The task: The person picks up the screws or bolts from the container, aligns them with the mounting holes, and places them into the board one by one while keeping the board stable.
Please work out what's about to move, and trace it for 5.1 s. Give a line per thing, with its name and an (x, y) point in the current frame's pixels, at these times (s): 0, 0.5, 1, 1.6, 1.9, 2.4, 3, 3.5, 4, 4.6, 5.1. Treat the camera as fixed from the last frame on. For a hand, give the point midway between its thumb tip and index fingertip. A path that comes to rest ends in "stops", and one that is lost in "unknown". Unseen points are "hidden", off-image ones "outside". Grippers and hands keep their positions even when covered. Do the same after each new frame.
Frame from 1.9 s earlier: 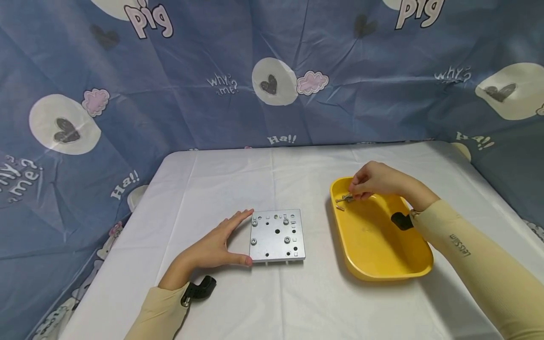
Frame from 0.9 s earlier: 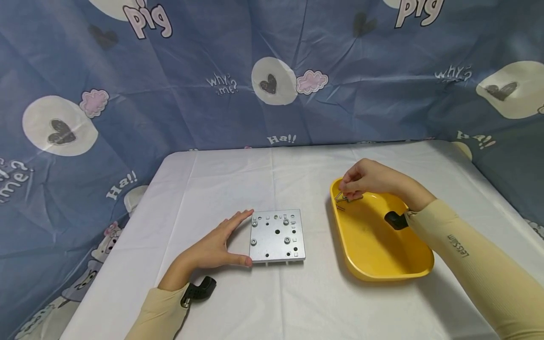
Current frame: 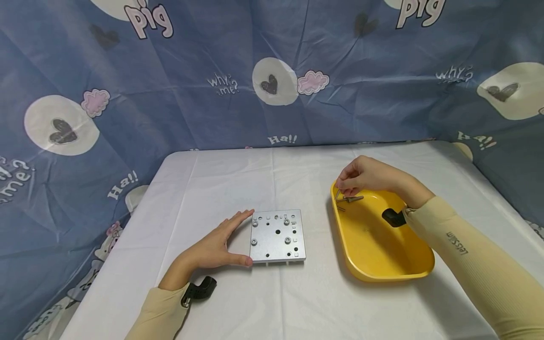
small silver screw: (337, 194) (332, 193) (326, 194) (318, 197) (313, 199) (305, 203) (299, 207) (296, 210) stops
right hand: (332, 188) (327, 189) (320, 190) (312, 192) (307, 194) (299, 198) (294, 201) (290, 203) stops

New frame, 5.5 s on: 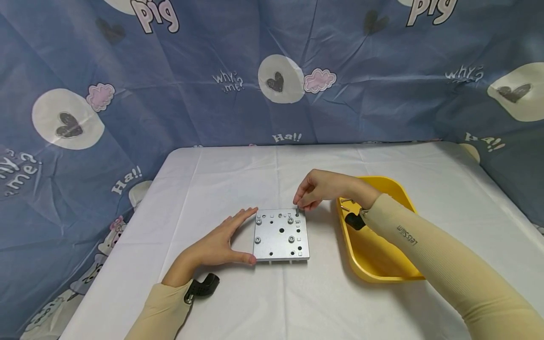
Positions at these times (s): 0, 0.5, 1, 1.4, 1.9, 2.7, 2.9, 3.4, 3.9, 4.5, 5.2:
right hand: (293, 205) (292, 206) (292, 207) (291, 208) (293, 206) (304, 201) (308, 199) (319, 197) (329, 193) (339, 195) (342, 202)

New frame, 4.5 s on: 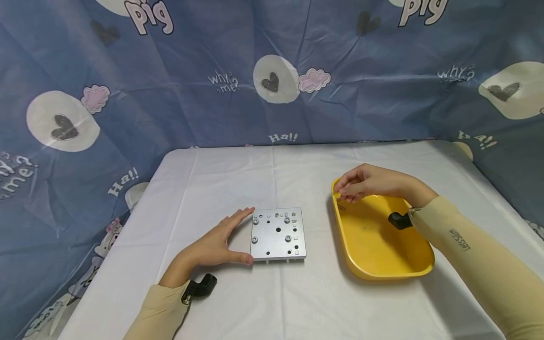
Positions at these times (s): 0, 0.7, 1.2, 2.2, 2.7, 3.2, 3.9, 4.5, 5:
right hand: (334, 194) (337, 201) (334, 207) (340, 208) (345, 209) (349, 214) stops

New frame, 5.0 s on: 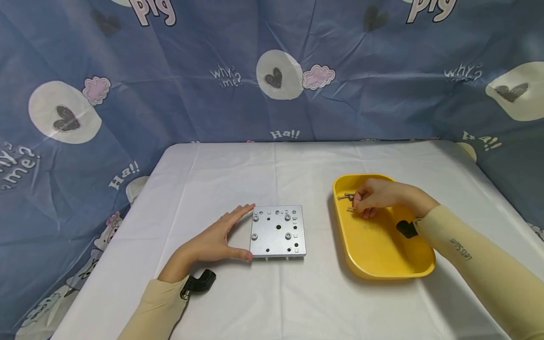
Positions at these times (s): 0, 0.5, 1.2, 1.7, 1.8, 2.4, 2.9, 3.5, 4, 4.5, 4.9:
small silver screw: (351, 210) (350, 203) (345, 199) (333, 195) (329, 194) (315, 193) (303, 194) (288, 201) (278, 205) (272, 210) (269, 213)
right hand: (351, 211) (349, 202) (341, 196) (328, 193) (326, 192) (310, 191) (299, 191) (285, 196) (275, 202) (269, 205) (266, 208)

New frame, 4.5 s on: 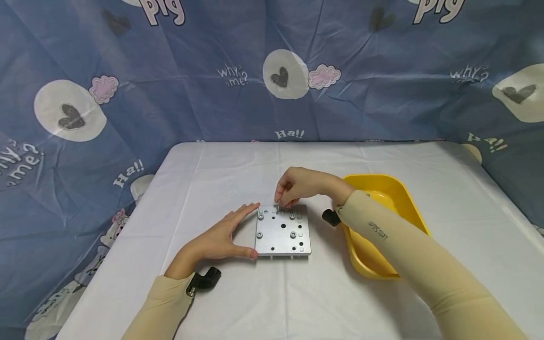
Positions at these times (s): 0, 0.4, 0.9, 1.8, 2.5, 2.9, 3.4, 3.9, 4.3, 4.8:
right hand: (275, 204) (272, 208) (269, 210) (270, 211) (269, 212) (270, 212) (276, 208) (288, 203) (300, 198) (316, 195)

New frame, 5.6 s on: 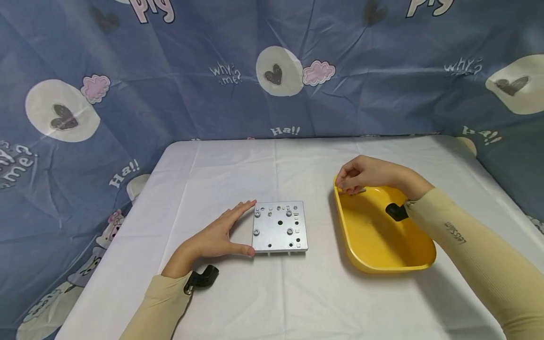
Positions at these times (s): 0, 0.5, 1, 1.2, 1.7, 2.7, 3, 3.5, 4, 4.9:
small silver screw: (342, 193) (342, 193) (342, 196) (343, 196) (344, 199) (349, 201) (347, 200) (355, 204) stops
right hand: (334, 189) (337, 197) (337, 196) (337, 195) (339, 201) (347, 203) (348, 204) (356, 207) stops

